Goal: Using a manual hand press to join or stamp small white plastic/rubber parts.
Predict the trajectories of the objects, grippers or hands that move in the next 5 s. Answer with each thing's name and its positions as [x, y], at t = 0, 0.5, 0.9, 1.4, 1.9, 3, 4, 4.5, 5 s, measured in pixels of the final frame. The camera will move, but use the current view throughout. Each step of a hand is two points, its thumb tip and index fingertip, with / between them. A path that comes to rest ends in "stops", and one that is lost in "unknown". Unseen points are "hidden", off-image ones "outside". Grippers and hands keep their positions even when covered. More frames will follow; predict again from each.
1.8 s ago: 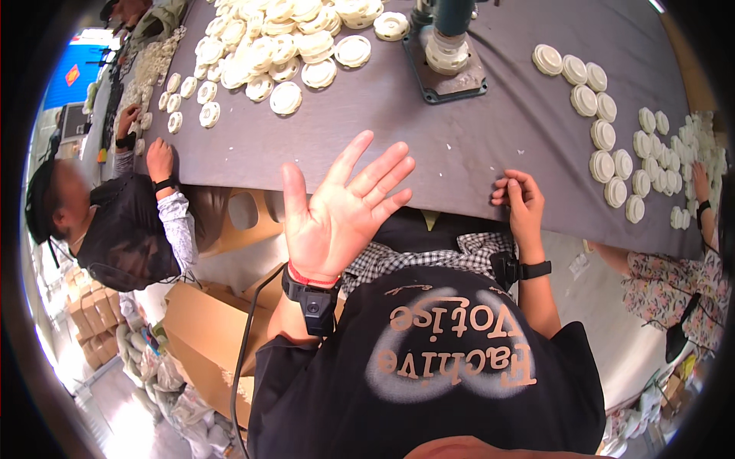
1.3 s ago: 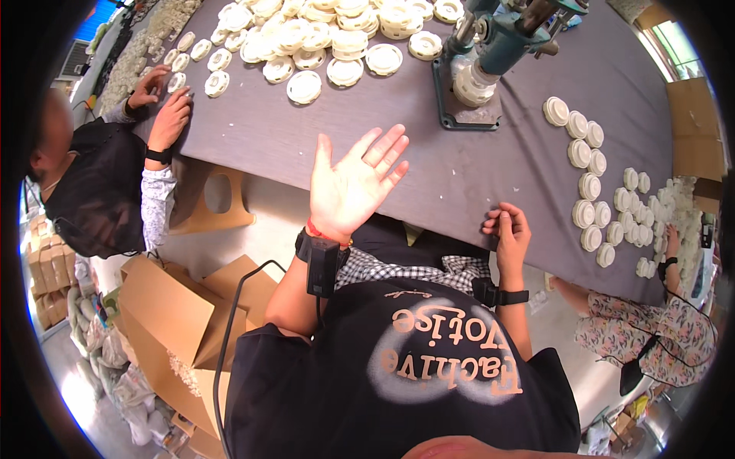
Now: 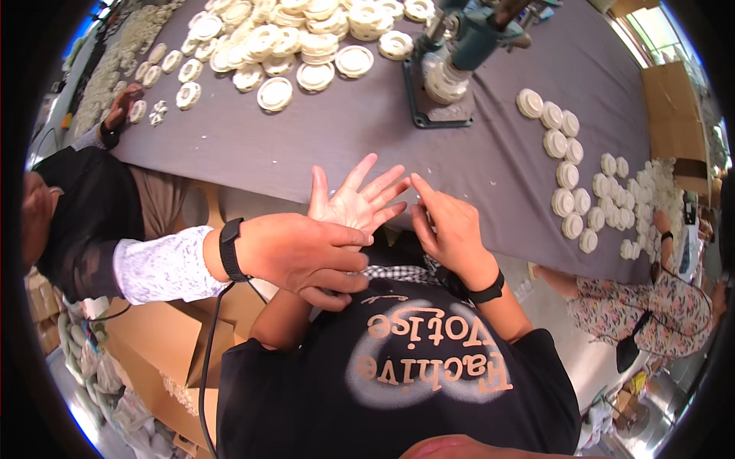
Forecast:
left hand: [301, 164]/[366, 147] [129, 226]/[131, 180] [114, 243]/[111, 199] [166, 283]/[158, 243] [145, 251]/[156, 201] [155, 232]/[188, 162] [280, 255]/[275, 212] [270, 256]/[264, 261] [286, 248]/[267, 244]
right hand: [413, 212]/[412, 176] [396, 202]/[387, 183] [342, 187]/[330, 174] [160, 188]/[145, 181] [205, 189]/[185, 178] [234, 201]/[203, 175] [383, 200]/[378, 169] [440, 174]/[448, 149] [438, 88]/[469, 67]

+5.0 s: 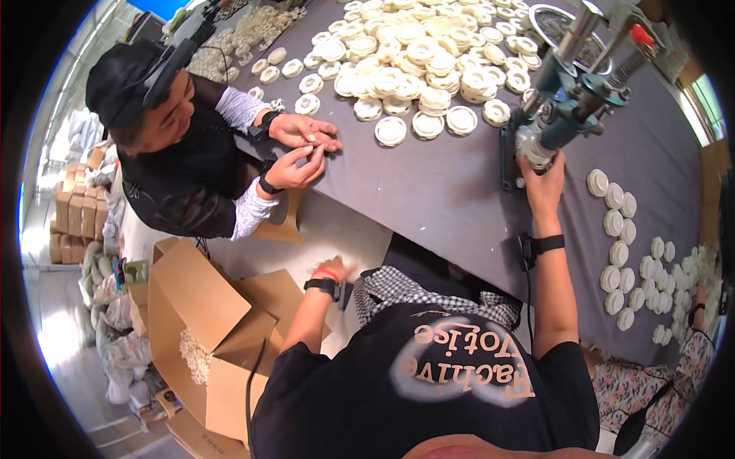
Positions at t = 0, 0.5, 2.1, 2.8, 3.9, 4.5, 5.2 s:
white round plastic cap: [533, 150] [559, 183] hidden hidden hidden hidden hidden
left hand: [356, 265]/[338, 257] [333, 253]/[345, 255] [362, 163]/[396, 158] [377, 169]/[414, 163] [363, 164]/[408, 159] stops
right hand: [524, 156]/[551, 142] [545, 182]/[578, 179] [413, 239]/[429, 235] [360, 237]/[384, 219] [375, 248]/[403, 228] [370, 237]/[403, 219] [379, 239]/[409, 223]

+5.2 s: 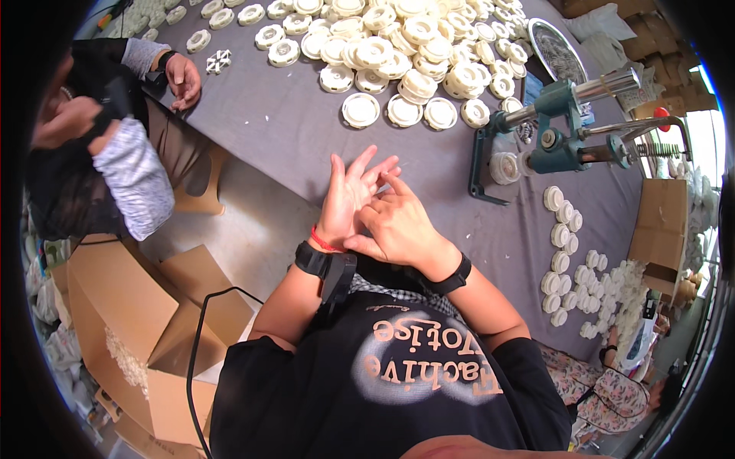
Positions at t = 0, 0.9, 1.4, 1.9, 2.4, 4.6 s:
left hand: [330, 153]/[377, 146] [402, 183]/[497, 183] [422, 214]/[496, 227] [412, 198]/[430, 171] [421, 199]/[426, 162] [433, 213]/[431, 167]
right hand: [345, 246]/[375, 226] [466, 236]/[478, 225] [464, 240]/[472, 228] unknown

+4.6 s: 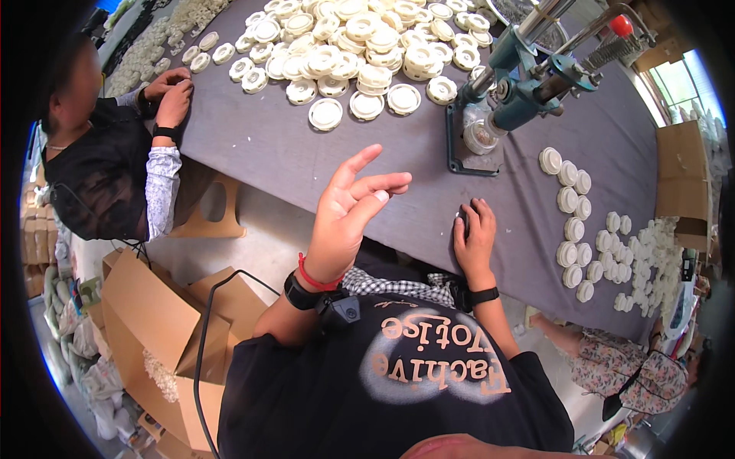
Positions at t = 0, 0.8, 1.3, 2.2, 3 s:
left hand: [378, 189]/[376, 148] [345, 175]/[399, 166] [345, 179]/[396, 166] [344, 181]/[396, 169] [312, 258]/[300, 226]
right hand: [460, 221]/[466, 207] [419, 233]/[410, 205] [416, 229]/[408, 203] [413, 232]/[407, 204] [444, 229]/[445, 217]

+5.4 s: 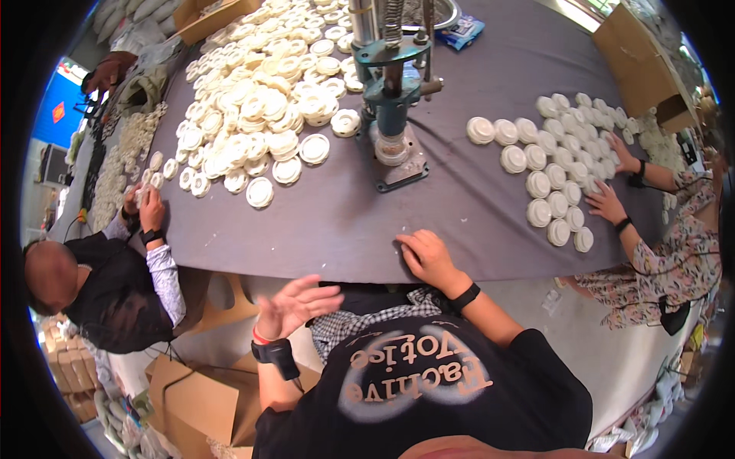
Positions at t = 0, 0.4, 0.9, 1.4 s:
white round plastic cap: [480, 131] [480, 131] [458, 153] [454, 187]
left hand: [261, 296]/[319, 278] [293, 303]/[300, 276] [295, 303]/[288, 294] [297, 311]/[294, 308]
right hand: [406, 248]/[401, 238] [452, 157]/[460, 133] [452, 151]/[457, 128] [448, 185]/[451, 166]

